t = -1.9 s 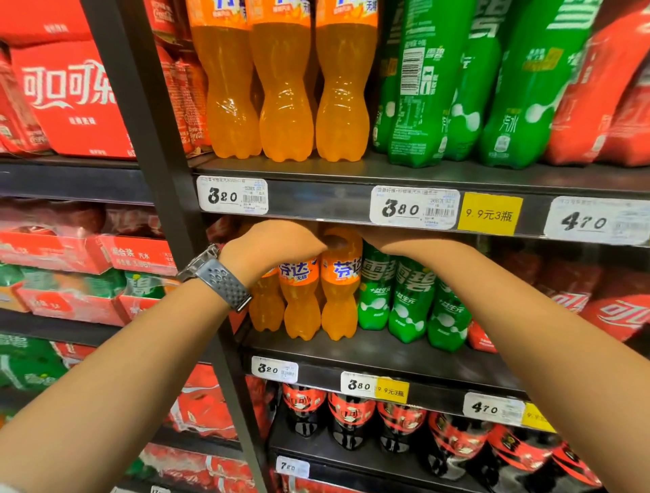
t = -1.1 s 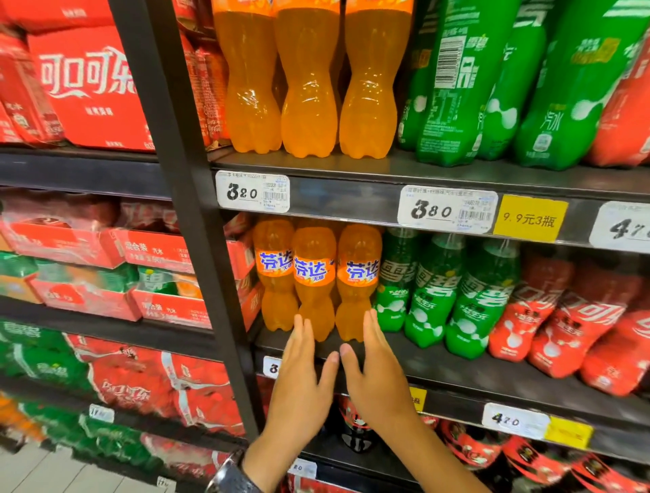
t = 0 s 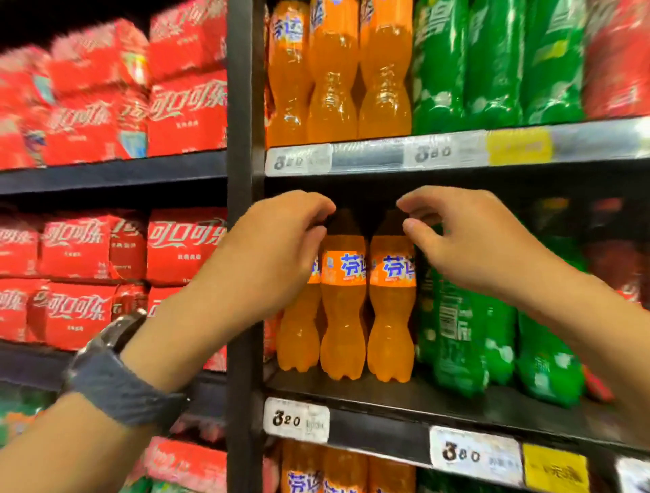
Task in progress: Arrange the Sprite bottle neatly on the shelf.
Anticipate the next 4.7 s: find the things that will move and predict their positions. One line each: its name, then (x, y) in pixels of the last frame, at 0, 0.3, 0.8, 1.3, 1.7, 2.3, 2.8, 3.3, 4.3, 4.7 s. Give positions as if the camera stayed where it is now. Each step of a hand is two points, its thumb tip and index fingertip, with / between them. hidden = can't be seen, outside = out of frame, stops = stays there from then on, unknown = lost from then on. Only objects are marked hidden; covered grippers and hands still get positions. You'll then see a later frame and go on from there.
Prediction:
orange Fanta bottle: (300, 310) (299, 297) (301, 295) (304, 294) (313, 314) stops
orange Fanta bottle: (343, 297) (343, 297) (343, 297) (343, 297) (349, 296) (355, 299) (369, 321) stops
orange Fanta bottle: (391, 299) (391, 297) (393, 298) (395, 298) (400, 298) (401, 300) (410, 311) stops
green Sprite bottle: (461, 320) (461, 320) (461, 320) (461, 320) (461, 320) (461, 320) (453, 304) (445, 302) (453, 304) (468, 325)
green Sprite bottle: (500, 330) (500, 330) (500, 330) (500, 330) (500, 330) (500, 330) (500, 330) (500, 330) (500, 302) (495, 299)
green Sprite bottle: (550, 335) (550, 335) (550, 335) (550, 335) (550, 335) (550, 335) (550, 307) (545, 306) (569, 312) (568, 308)
left hand: (321, 228)/(337, 202) (300, 231)/(307, 226) (303, 212)/(310, 216) (309, 212)/(308, 217) (362, 211)/(338, 204) (358, 206)/(349, 218) (454, 207)/(424, 222) (457, 206)/(446, 201) (459, 208)/(455, 206) (508, 214)/(495, 210)
right hand: (404, 222)/(394, 205) (392, 214)/(390, 197) (391, 206)/(386, 190) (390, 205)/(383, 195) (395, 203)/(386, 193) (393, 204)/(389, 192) (510, 202)/(506, 189) (512, 211)/(510, 185) (492, 212)/(505, 220) (541, 216)/(530, 213)

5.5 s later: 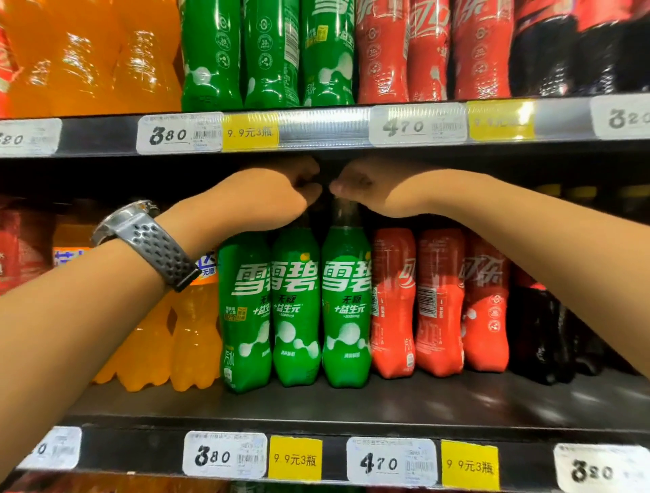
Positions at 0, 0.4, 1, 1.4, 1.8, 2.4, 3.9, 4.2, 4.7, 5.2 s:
green Sprite bottle: (297, 293) (303, 314) (303, 314) (303, 314) (303, 314) (303, 314) (303, 314) (303, 314) hidden hidden
red-wrapped Coca-Cola bottle: (394, 295) (394, 291) (397, 291) (397, 293) (407, 309) stops
red-wrapped Coca-Cola bottle: (441, 295) (441, 290) (448, 289) (454, 288) (448, 290) (454, 291) (474, 299) stops
red-wrapped Coca-Cola bottle: (485, 295) (485, 295) (485, 295) (485, 295) (490, 287) (506, 292) (569, 304) stops
dark cola bottle with yellow cap: (540, 310) (540, 310) (540, 310) (540, 310) (540, 310) (540, 310) (606, 284) (628, 283) outside outside
dark cola bottle with yellow cap: hidden (594, 299) (594, 299) (594, 299) (594, 299) (594, 299) (601, 284) (603, 284) (608, 289) (608, 289)
dark cola bottle with yellow cap: hidden hidden (638, 291) (638, 291) (638, 291) (638, 291) (638, 291) (638, 291) (637, 285) outside
left hand: (321, 183)/(320, 162) (408, 194)/(381, 192) (405, 204)/(389, 200) (423, 200)/(411, 180) (456, 202)/(438, 202) (447, 204)/(440, 197) (562, 202)/(522, 203) (558, 202)/(534, 208) (584, 197)/(556, 183) outside/(629, 199)
right hand: (328, 185)/(342, 192) (412, 202)/(428, 200) (426, 202)/(433, 199) (440, 182)/(458, 199) (470, 201)/(485, 206) (480, 207)/(482, 209) (582, 203)/(576, 205) (583, 203)/(578, 207) (621, 190)/(617, 195) (626, 196)/outside

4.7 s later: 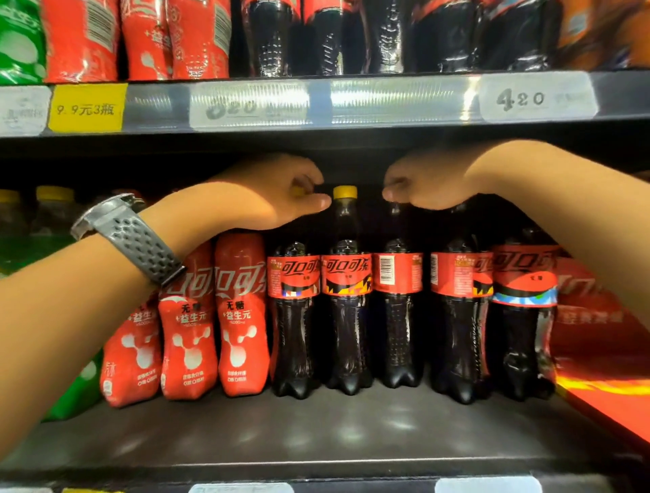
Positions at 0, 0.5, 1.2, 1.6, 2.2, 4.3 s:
dark cola bottle with yellow cap: (295, 300) (340, 311) (340, 311) (340, 311) (340, 311) hidden
left hand: (330, 199)/(323, 185) (405, 201)/(393, 201) (415, 199)/(409, 199) (417, 200)/(417, 184) (485, 208)/(461, 184) outside
right hand: (377, 192)/(391, 197) (385, 198)/(425, 199) (448, 199)/(447, 193) (452, 187)/(468, 184) (521, 212)/(502, 183) outside

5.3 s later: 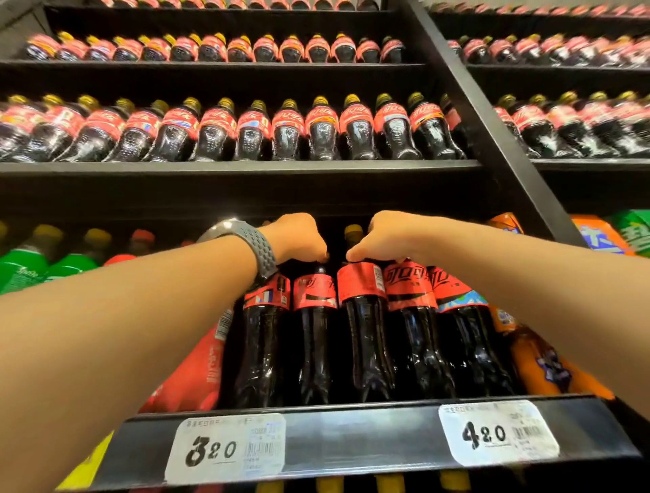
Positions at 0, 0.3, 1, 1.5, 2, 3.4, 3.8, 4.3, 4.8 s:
dark cola bottle with yellow cap: (262, 325) (262, 325) (262, 325) (262, 325) (263, 320) (245, 330) stops
dark cola bottle with yellow cap: (365, 313) (365, 312) (367, 312) (365, 313) (365, 313) (345, 346) stops
red-wrapped Coca-Cola bottle: (198, 366) (198, 366) (198, 366) (198, 366) (198, 366) (198, 366) (187, 324) (196, 325) (200, 321)
red-wrapped Coca-Cola bottle: hidden hidden hidden (151, 365) (151, 365) (140, 331) (152, 329) (158, 330) (157, 327)
left hand: (327, 255)/(307, 248) (334, 247)/(310, 247) (317, 236)/(310, 240) (320, 238)/(307, 243) (285, 243)/(273, 237) (190, 226)/(192, 228) (199, 241)/(186, 242) stops
right hand: (346, 256)/(366, 245) (352, 245)/(366, 252) (351, 239)/(364, 241) (350, 238)/(358, 239) (345, 239)/(360, 242) (243, 263)/(281, 245) (199, 233)/(229, 224) (205, 248)/(232, 239) (200, 239)/(228, 237)

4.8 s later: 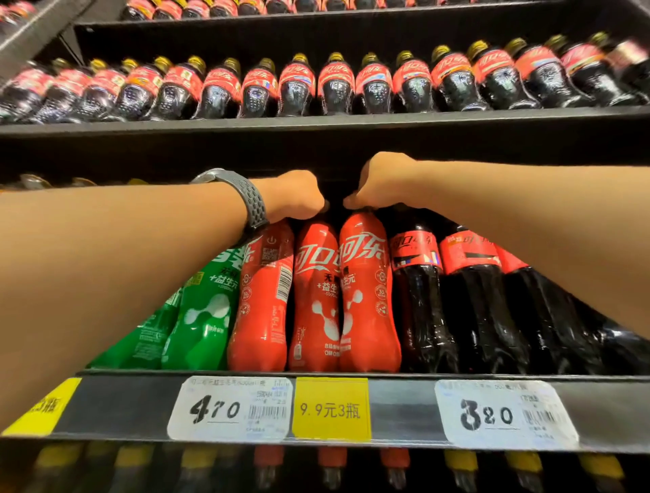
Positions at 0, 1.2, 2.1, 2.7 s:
red-wrapped Coca-Cola bottle: (367, 285) (375, 291) (384, 296) (384, 296)
green Sprite bottle: (205, 305) (205, 305) (206, 288) (204, 288)
left hand: (329, 207)/(314, 203) (307, 194)/(296, 195) (238, 199)/(232, 203) (248, 200)/(233, 202)
right hand: (341, 201)/(363, 200) (351, 209)/(372, 198) (250, 198)/(287, 192) (249, 206)/(284, 193)

